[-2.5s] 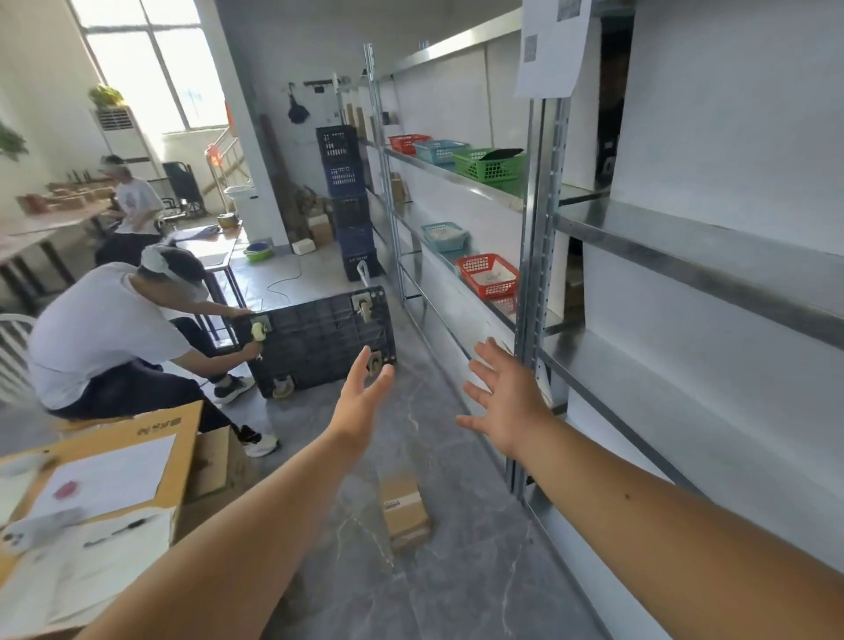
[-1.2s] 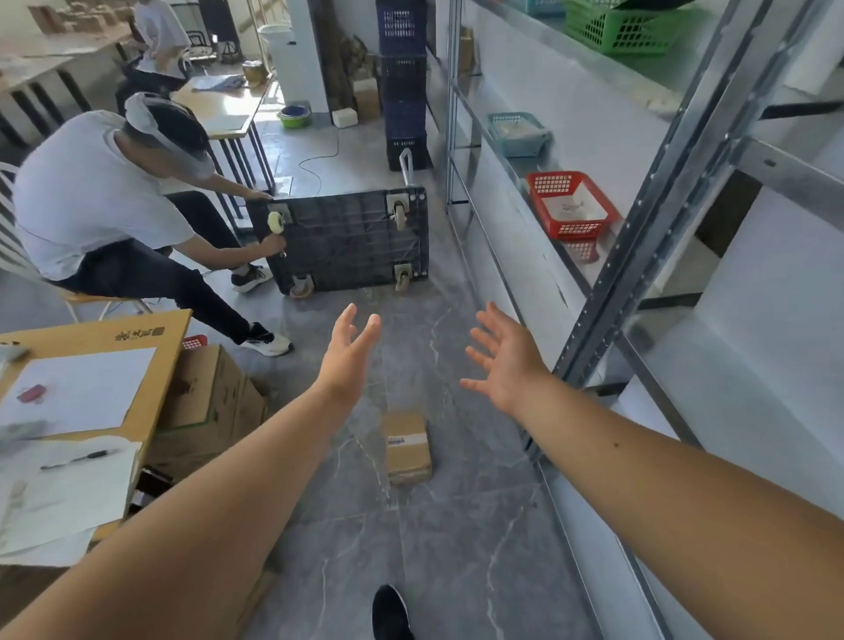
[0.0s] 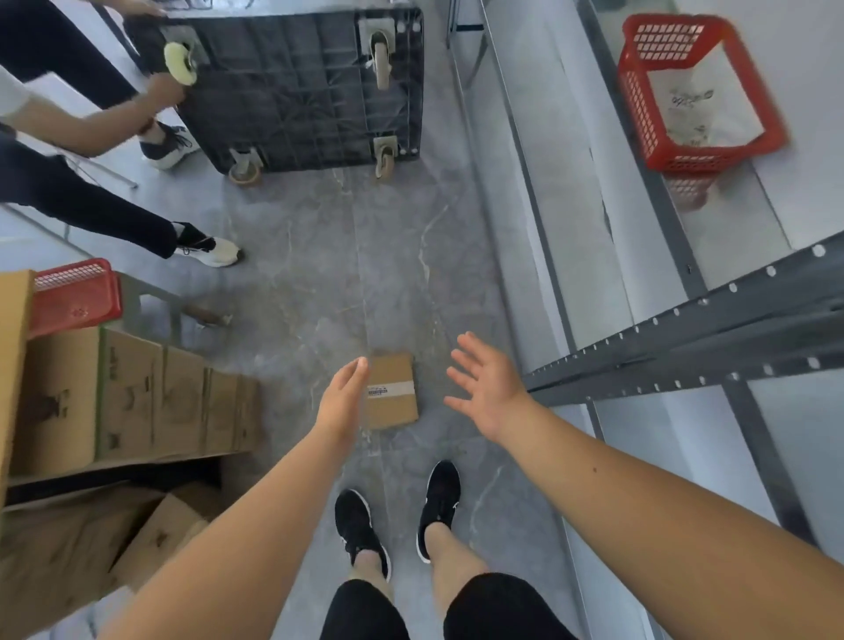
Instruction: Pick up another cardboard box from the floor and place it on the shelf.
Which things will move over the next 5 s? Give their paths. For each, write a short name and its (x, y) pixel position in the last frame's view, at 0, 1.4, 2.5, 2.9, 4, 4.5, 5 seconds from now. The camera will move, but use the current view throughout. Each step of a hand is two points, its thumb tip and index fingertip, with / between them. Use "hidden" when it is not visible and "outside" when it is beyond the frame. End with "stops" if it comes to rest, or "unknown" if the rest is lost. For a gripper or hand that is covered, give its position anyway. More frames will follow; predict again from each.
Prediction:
small cardboard box with handwritten note: (389, 391) (389, 391) (391, 391) (382, 369) outside hidden hidden
left hand: (365, 358)/(360, 361) (364, 385)/(357, 389) (367, 383)/(368, 390) (357, 363)/(355, 370) outside unknown
right hand: (462, 338)/(460, 341) (397, 380)/(405, 380) (400, 386)/(401, 384) (394, 362)/(394, 357) outside unknown

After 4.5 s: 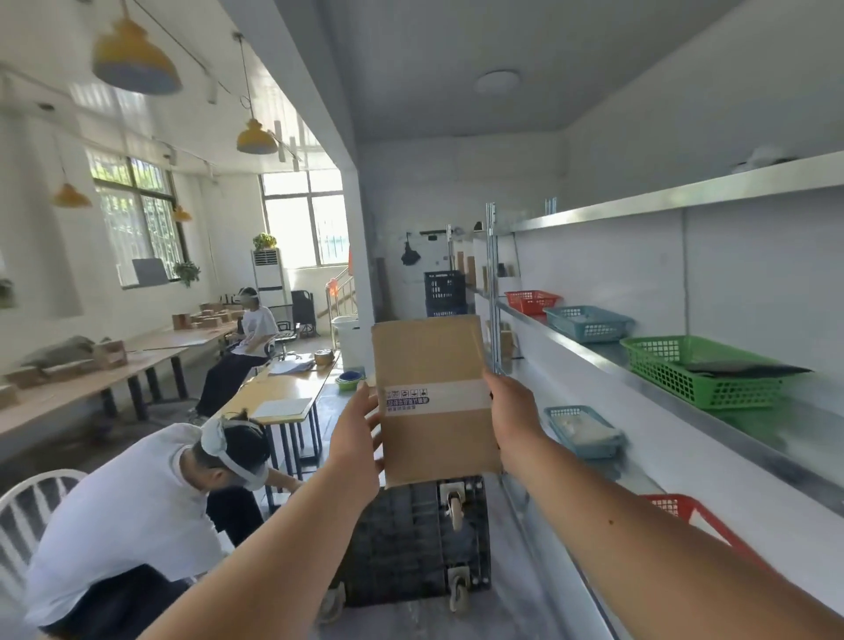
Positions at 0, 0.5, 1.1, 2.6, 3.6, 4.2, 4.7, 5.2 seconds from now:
small cardboard box with handwritten note: (435, 399) (433, 337) (414, 322) (422, 321) (416, 330) (417, 315) (401, 306) (417, 296)
left hand: (367, 386)/(394, 395) (378, 333)/(395, 338) (330, 299)/(370, 320) (299, 293)/(366, 307) (325, 284)/(357, 296) (360, 318)/(342, 283) (352, 322)/(313, 239) (376, 305)/(341, 213)
right hand: (482, 371)/(468, 393) (501, 298)/(482, 336) (484, 284)/(465, 304) (492, 285)/(473, 303) (471, 293)/(462, 304) (459, 306)/(450, 292) (443, 344)/(448, 277) (438, 342)/(452, 295)

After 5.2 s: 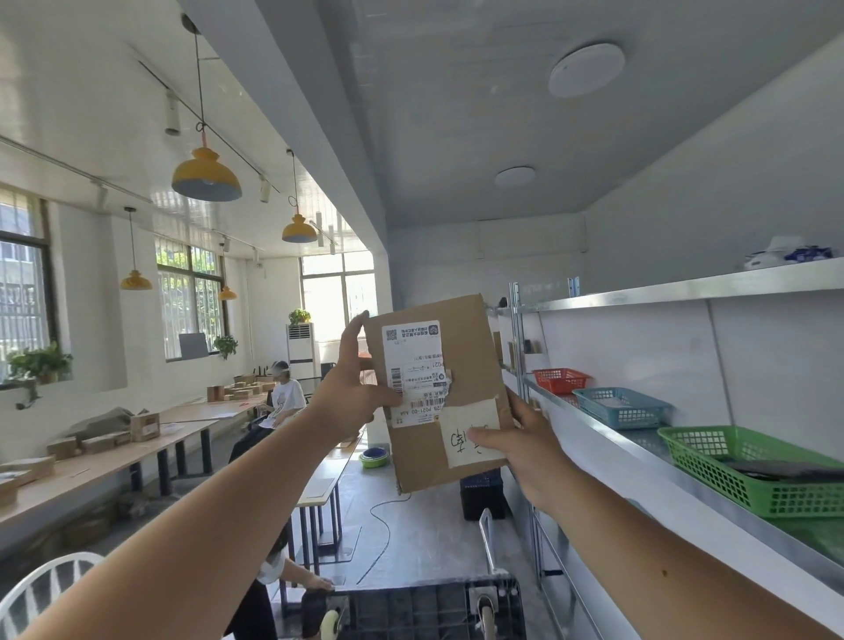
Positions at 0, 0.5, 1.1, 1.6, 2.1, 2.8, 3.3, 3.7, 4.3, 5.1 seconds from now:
small cardboard box with handwritten note: (439, 393) (431, 401) (430, 387) (430, 376) (441, 372) (459, 362) (459, 362) (461, 363) (475, 352) (498, 398)
left hand: (400, 402)/(370, 315) (331, 343)/(344, 361) (325, 390)/(362, 399) (354, 418)/(381, 408) (356, 440)/(343, 375) (319, 356)/(382, 387) (374, 390)/(361, 370) (394, 365)/(390, 350) (383, 333)/(435, 350) (411, 367)/(474, 391)
right hand: (461, 440)/(474, 390) (477, 423)/(486, 415) (467, 410)/(492, 375) (468, 404)/(487, 379) (490, 392)/(512, 367) (521, 342)/(481, 345) (530, 319)/(486, 331) (520, 297)/(478, 327) (537, 299)/(502, 325) (574, 350)/(553, 385)

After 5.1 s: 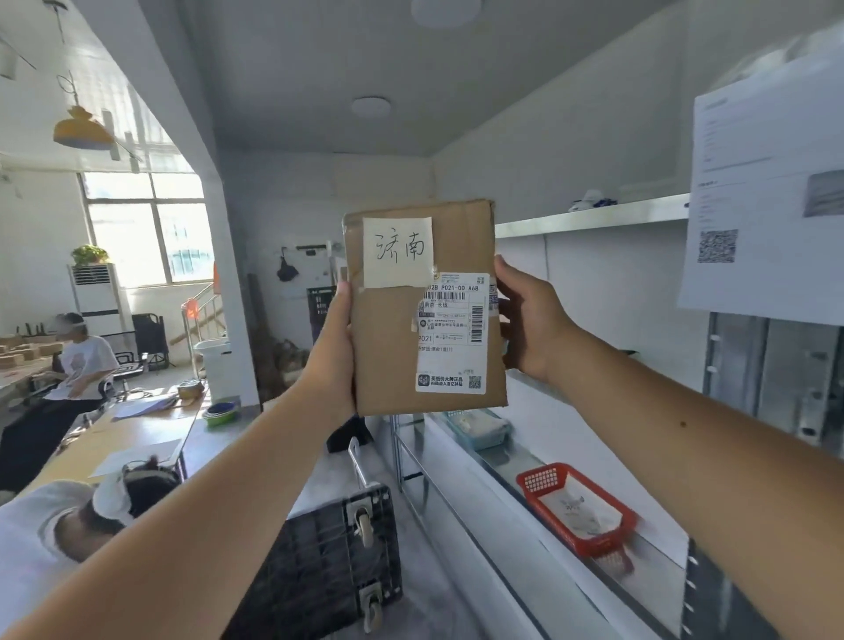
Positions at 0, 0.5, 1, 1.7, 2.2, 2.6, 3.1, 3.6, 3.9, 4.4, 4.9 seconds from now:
small cardboard box with handwritten note: (425, 307) (621, 335) outside hidden hidden hidden hidden hidden hidden hidden hidden
left hand: (339, 281)/(401, 303) (523, 305)/(584, 330) outside unknown
right hand: (488, 261)/(470, 293) (717, 276)/(663, 312) outside unknown

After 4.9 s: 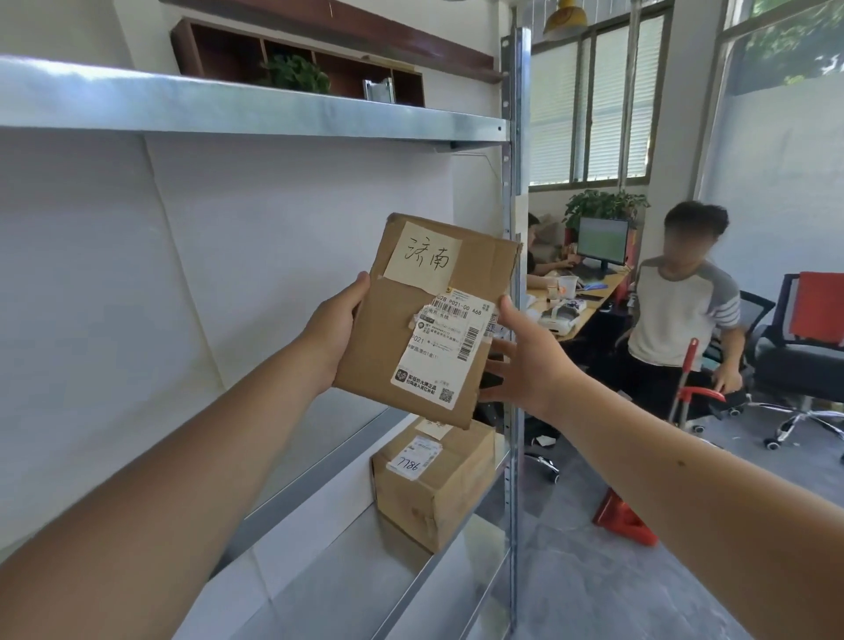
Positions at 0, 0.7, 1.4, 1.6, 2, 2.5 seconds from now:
small cardboard box with handwritten note: (427, 321) (441, 331) (419, 340) (417, 339) (417, 333) (415, 328)
left hand: (361, 270)/(400, 299) (436, 277)/(423, 262) (446, 313)/(379, 292) (431, 318)/(373, 301) (427, 312)/(381, 299) (424, 301)/(385, 293)
right hand: (495, 298)/(474, 318) (491, 311)/(467, 345) (432, 356)/(455, 358) (424, 364)/(449, 359) (431, 351)/(439, 341) (429, 344)/(434, 335)

